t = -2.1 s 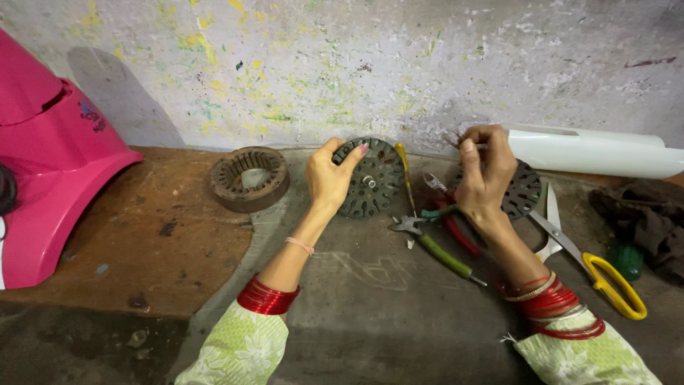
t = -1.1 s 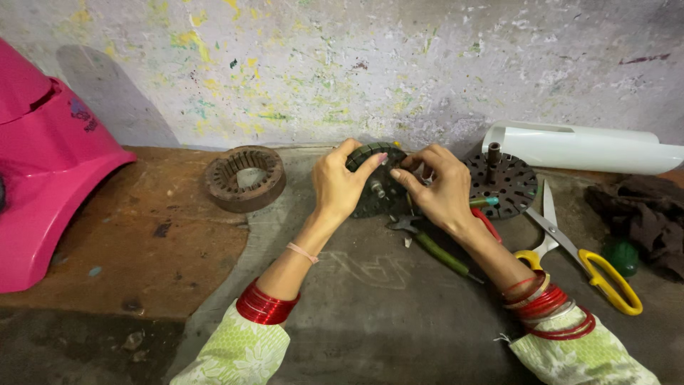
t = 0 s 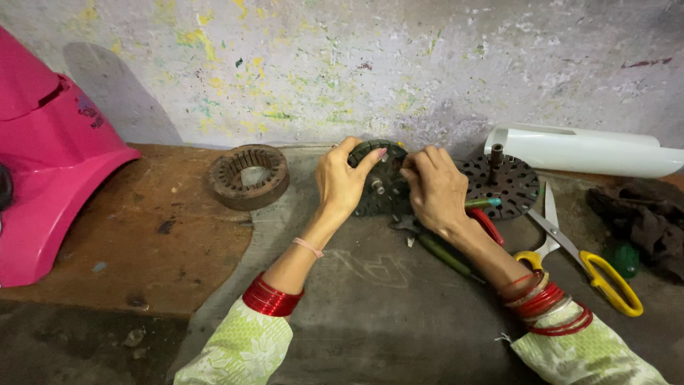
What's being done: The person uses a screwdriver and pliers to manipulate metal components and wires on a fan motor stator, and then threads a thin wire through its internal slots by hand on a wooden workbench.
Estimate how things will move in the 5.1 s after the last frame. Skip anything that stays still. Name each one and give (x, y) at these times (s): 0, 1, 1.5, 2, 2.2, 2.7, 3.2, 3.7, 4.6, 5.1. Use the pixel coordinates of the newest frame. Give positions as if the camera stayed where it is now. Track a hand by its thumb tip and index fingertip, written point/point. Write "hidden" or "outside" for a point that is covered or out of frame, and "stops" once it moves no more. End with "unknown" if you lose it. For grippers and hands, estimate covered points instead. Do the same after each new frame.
left hand: (382, 152)/(366, 153) (385, 156)/(369, 159) (370, 150)/(355, 157) (391, 158)/(371, 156) (379, 150)/(363, 153) (386, 157)/(368, 158) (370, 144)/(356, 149) (391, 158)/(371, 156) (387, 156)/(371, 153) (366, 143)/(355, 155)

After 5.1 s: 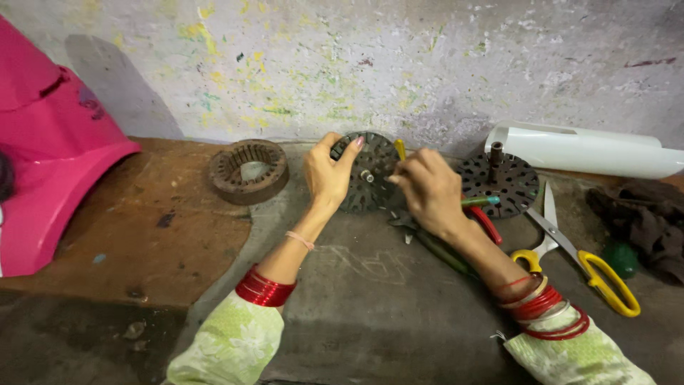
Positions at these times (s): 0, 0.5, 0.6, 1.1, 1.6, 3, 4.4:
left hand: (359, 139)/(349, 151) (357, 139)/(345, 151) (359, 139)/(345, 152) (376, 148)/(358, 153) (367, 142)/(352, 146) stops
right hand: (392, 176)/(402, 168) (410, 175)/(417, 150) (387, 180)/(409, 150) (394, 172)/(403, 164) (390, 175)/(396, 166) (410, 156)/(403, 144) (394, 171)/(401, 160)

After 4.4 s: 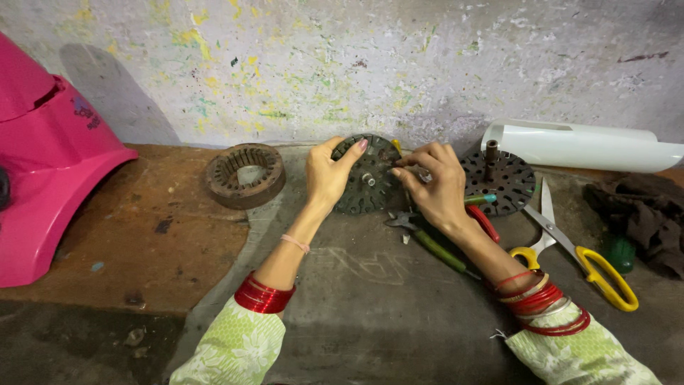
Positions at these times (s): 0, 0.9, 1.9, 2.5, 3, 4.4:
left hand: (363, 144)/(358, 152) (373, 149)/(363, 157) (378, 151)/(368, 153) (376, 152)/(366, 159) (384, 155)/(370, 155) (388, 156)/(374, 155)

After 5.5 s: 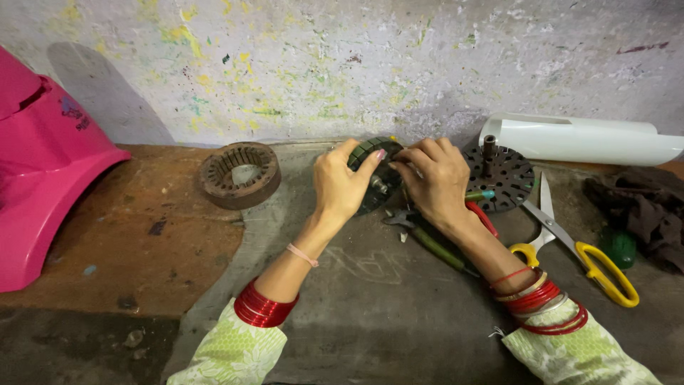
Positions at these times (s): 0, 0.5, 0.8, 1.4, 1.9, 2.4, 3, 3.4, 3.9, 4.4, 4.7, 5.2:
left hand: (380, 152)/(370, 152) (382, 153)/(369, 155) (384, 154)/(371, 156) (385, 154)/(370, 155) (377, 149)/(367, 151) (376, 149)/(365, 155) (383, 151)/(368, 153) (381, 152)/(367, 154) (379, 149)/(370, 151) (347, 127)/(357, 139) (344, 139)/(349, 141) (349, 157)/(357, 158)
right hand: (394, 165)/(402, 156) (398, 165)/(400, 157) (389, 168)/(404, 158) (409, 163)/(401, 151) (400, 164)/(399, 156) (390, 169)/(404, 157) (397, 166)/(400, 160) (398, 166)/(402, 158) (414, 150)/(411, 150) (396, 166)/(400, 143) (399, 168)/(404, 146) (393, 178)/(403, 153)

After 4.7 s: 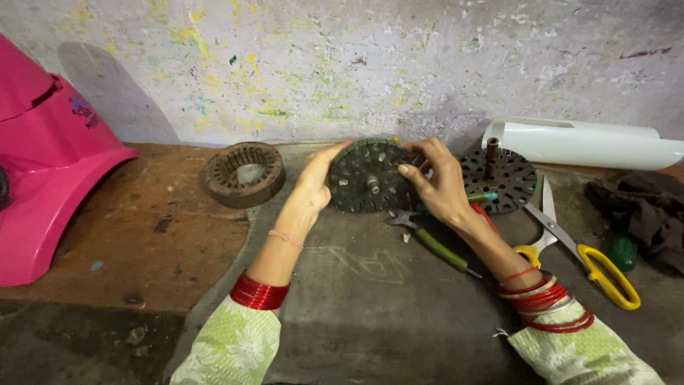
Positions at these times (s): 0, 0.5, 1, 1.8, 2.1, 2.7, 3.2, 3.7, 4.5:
dark green slotted stator disc with shaft: (372, 176) (367, 185) (356, 179) (361, 185) (359, 180) stops
left hand: (347, 141)/(352, 143) (352, 158)/(360, 159) (358, 154)/(363, 144) (361, 163)/(366, 143) (359, 191)/(360, 189) (379, 192)/(375, 188) (375, 199)/(373, 185) (385, 180)/(380, 176) (377, 196)/(374, 190)
right hand: (401, 169)/(407, 148) (395, 178)/(405, 154) (399, 188)/(397, 165) (385, 201)/(377, 186) (388, 185)/(391, 180) (392, 193)/(385, 175) (395, 181)/(396, 176) (391, 191)/(392, 167) (395, 183)/(396, 174)

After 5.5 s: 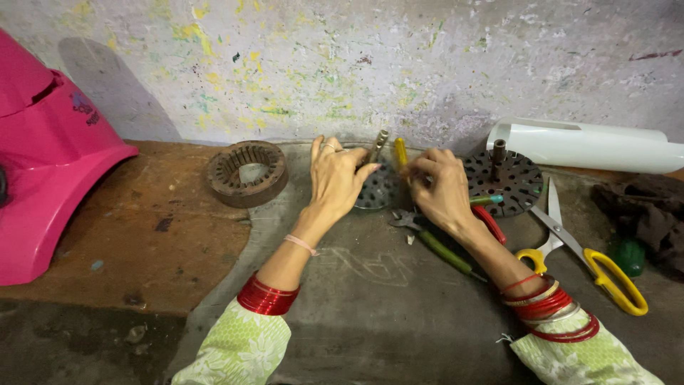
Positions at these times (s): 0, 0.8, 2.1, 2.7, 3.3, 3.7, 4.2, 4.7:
left hand: (379, 166)/(367, 156) (363, 177)/(370, 166) (374, 182)/(366, 162) (371, 183)/(363, 164) (372, 184)/(363, 165) (371, 169)/(348, 176) (362, 153)/(370, 161) (352, 163)/(361, 165)
right hand: (417, 176)/(406, 172) (404, 180)/(397, 165) (405, 178)/(393, 170) (403, 178)/(390, 166) (404, 183)/(388, 169) (425, 170)/(412, 150) (414, 172)/(419, 154) (410, 170)/(413, 154)

